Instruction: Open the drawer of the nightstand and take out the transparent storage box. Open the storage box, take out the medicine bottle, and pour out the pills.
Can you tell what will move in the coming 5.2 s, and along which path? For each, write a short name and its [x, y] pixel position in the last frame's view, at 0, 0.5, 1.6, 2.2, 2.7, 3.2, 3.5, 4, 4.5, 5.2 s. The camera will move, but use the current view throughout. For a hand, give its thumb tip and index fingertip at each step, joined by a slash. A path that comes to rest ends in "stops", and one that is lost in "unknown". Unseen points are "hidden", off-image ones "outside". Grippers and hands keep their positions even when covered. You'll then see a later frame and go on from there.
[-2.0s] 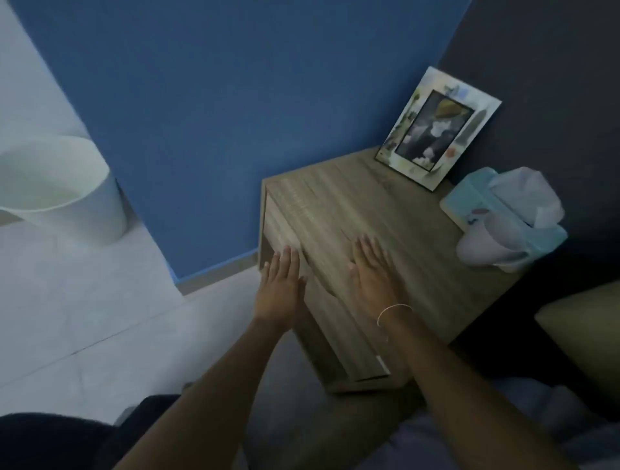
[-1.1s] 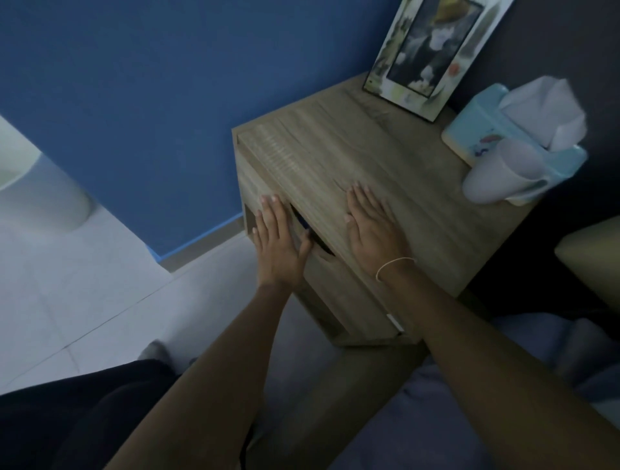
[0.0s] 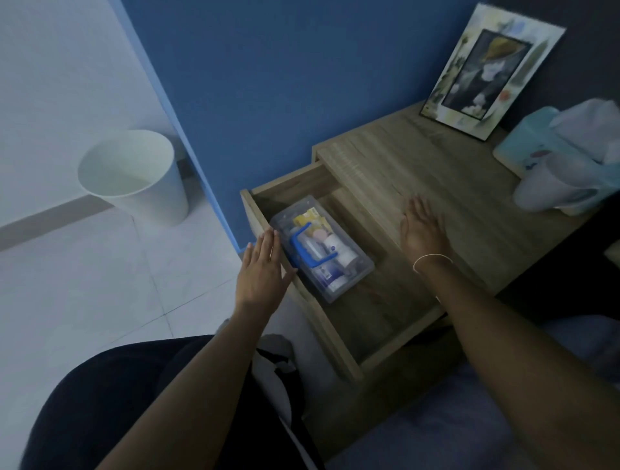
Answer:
transparent storage box with blue handle: [322, 248] [322, 248] [331, 234] [398, 164] [422, 163] [424, 159] [421, 152] stops
round pink bottle cap: [320, 235] [320, 235] [324, 218] [386, 148] [408, 153] [410, 148] stops
left hand: [297, 263]/[274, 227] [298, 231]/[282, 204] [312, 178]/[297, 181] [361, 117]/[341, 109] [387, 130]/[373, 116] [392, 122]/[385, 106] [361, 153]/[356, 155] [403, 174]/[407, 190] [401, 176]/[399, 191] [418, 168]/[401, 173]
right hand: [406, 216]/[410, 198] [380, 227]/[388, 207] [353, 250]/[357, 252] [463, 162]/[444, 186] [486, 159]/[468, 179] [487, 154]/[474, 174] [445, 153]/[465, 133] [434, 175]/[455, 142] [434, 177]/[455, 141] [431, 190]/[457, 143]

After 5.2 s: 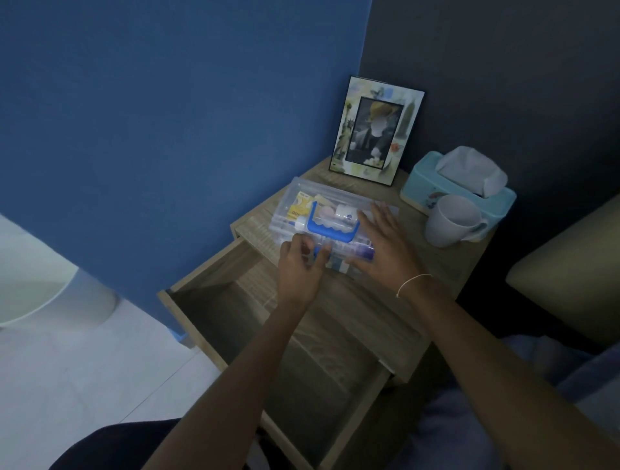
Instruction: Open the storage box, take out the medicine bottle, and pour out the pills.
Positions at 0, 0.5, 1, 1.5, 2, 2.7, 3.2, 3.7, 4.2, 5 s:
transparent storage box with blue handle: [331, 226] [333, 226] [338, 219] [339, 215] [338, 218] stops
small clear pill bottle: hidden hidden hidden hidden hidden hidden hidden hidden [328, 197] [361, 300]
round pink bottle cap: [327, 212] [327, 212] [327, 212] [327, 212] [327, 212] [327, 212] [327, 212] [328, 204] [328, 194] [363, 292]
left hand: [328, 244]/[315, 249] [279, 245]/[265, 215] [289, 189]/[281, 156] [295, 167]/[295, 155] [294, 169]/[307, 180] [290, 192]/[289, 173] [299, 218]/[297, 195] [292, 211]/[289, 188] [289, 207]/[288, 187] [355, 284]/[364, 289]
right hand: [348, 256]/[360, 209] [358, 255]/[394, 210] [408, 199]/[402, 190] [398, 177]/[390, 173] [390, 188]/[391, 186] [381, 183]/[387, 179] [331, 207]/[331, 202] [309, 212]/[336, 190] [322, 199]/[332, 197] [357, 303]/[359, 285]

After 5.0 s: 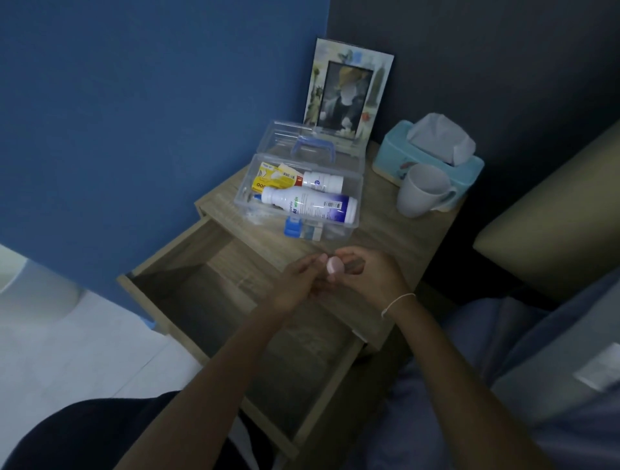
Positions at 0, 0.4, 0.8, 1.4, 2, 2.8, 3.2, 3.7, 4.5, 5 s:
small clear pill bottle: [333, 272] [323, 265] [322, 268] [318, 263] [316, 270] [318, 265] [318, 265] [318, 265] [327, 265] [330, 267]
round pink bottle cap: [335, 265] [325, 258] [325, 261] [320, 256] [318, 263] [320, 259] [320, 258] [319, 258] [364, 275] [367, 276]
left hand: [327, 257]/[336, 261] [317, 251]/[332, 258] [316, 253]/[332, 263] [309, 243]/[332, 263] [306, 246]/[325, 271] [310, 240]/[330, 260] [310, 239]/[331, 259] [309, 241]/[329, 265] [322, 261]/[336, 263] [331, 262]/[335, 257]
right hand: [328, 275]/[330, 258] [319, 267]/[321, 256] [318, 272]/[321, 269] [313, 268]/[319, 265] [309, 270]/[315, 265] [308, 273]/[315, 261] [308, 272]/[311, 251] [309, 269]/[316, 263] [358, 285]/[361, 271] [359, 288]/[364, 271]

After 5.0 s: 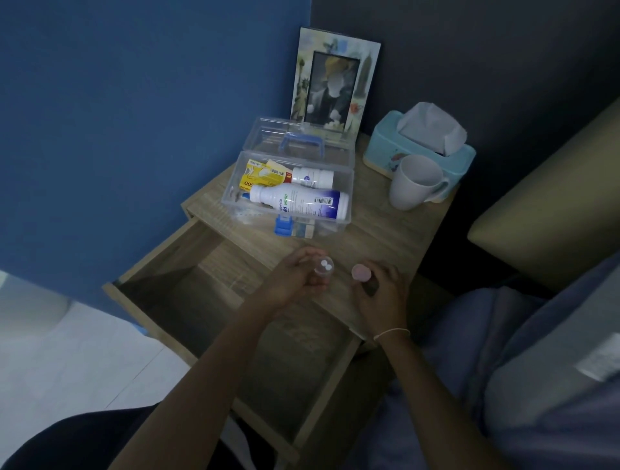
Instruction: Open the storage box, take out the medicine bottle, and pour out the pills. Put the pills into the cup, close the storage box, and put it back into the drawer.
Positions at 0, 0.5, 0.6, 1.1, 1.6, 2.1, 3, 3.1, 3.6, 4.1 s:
small clear pill bottle: [324, 266] [332, 266] [335, 269] [336, 268] hidden hidden [338, 268] stops
white mug: [415, 182] [415, 182] [415, 182] [415, 182] [415, 182] [416, 179] [403, 205] [401, 212] [394, 224] [389, 225]
left hand: [324, 260]/[328, 255] [339, 276]/[335, 259] [341, 278]/[338, 260] [338, 276]/[334, 250] [356, 243]/[364, 214] [373, 227]/[368, 193] [342, 230]/[341, 196] [338, 235]/[337, 200] [331, 247]/[332, 208] [331, 245]/[333, 207]
right hand: [354, 284]/[359, 267] [351, 281]/[361, 265] [350, 280]/[360, 266] [354, 281]/[364, 263] [396, 228]/[419, 208] [413, 191]/[446, 167] [409, 219]/[422, 210] [408, 228]/[421, 217] [403, 243]/[419, 229] [404, 245]/[416, 231]

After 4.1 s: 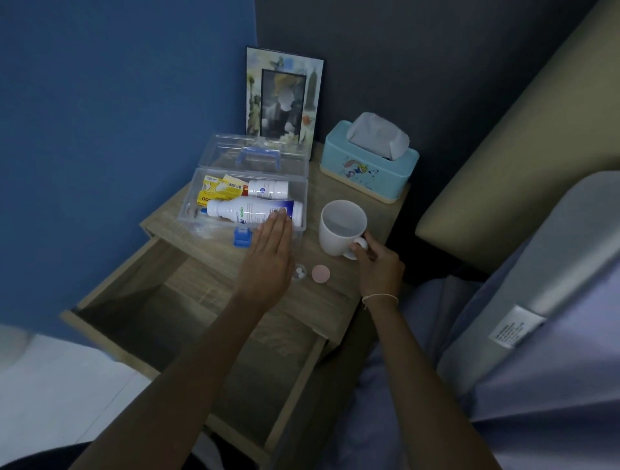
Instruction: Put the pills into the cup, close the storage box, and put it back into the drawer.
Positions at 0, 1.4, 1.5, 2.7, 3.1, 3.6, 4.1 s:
transparent storage box with blue handle: [248, 197] [246, 196] [243, 197] [245, 194] [241, 197] [237, 204] [239, 205]
white mug: [342, 228] [325, 225] stops
left hand: [288, 252]/[286, 216] [193, 212]/[183, 189] [189, 213]/[180, 189] [172, 121]/[199, 129] [143, 138]/[177, 152] [183, 195]/[190, 187] [182, 201]/[174, 181]
right hand: [356, 246]/[367, 231] [271, 181]/[299, 180] [270, 184]/[298, 182] [320, 125]/[300, 147] [306, 147]/[303, 153] [275, 205]/[289, 188] [276, 212]/[290, 196]

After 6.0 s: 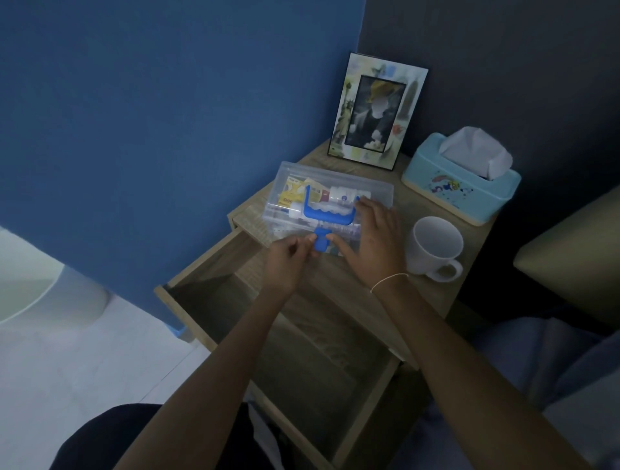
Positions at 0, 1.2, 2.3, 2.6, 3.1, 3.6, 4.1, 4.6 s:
transparent storage box with blue handle: [328, 208] [330, 207] [330, 209] [323, 209] [270, 263] [251, 323] [277, 320] [289, 309]
left hand: [310, 235]/[315, 251] [320, 237]/[271, 194] [265, 195]/[278, 193] [258, 194]/[274, 195] [196, 235]/[212, 232] [183, 290]/[200, 278] [219, 295]/[229, 301] [239, 284]/[240, 294]
right hand: [330, 233]/[357, 204] [331, 233]/[356, 208] [384, 217]/[375, 212] [378, 217]/[362, 225] [317, 289]/[314, 277] [285, 367]/[290, 343] [298, 358]/[303, 351] [302, 348]/[310, 340]

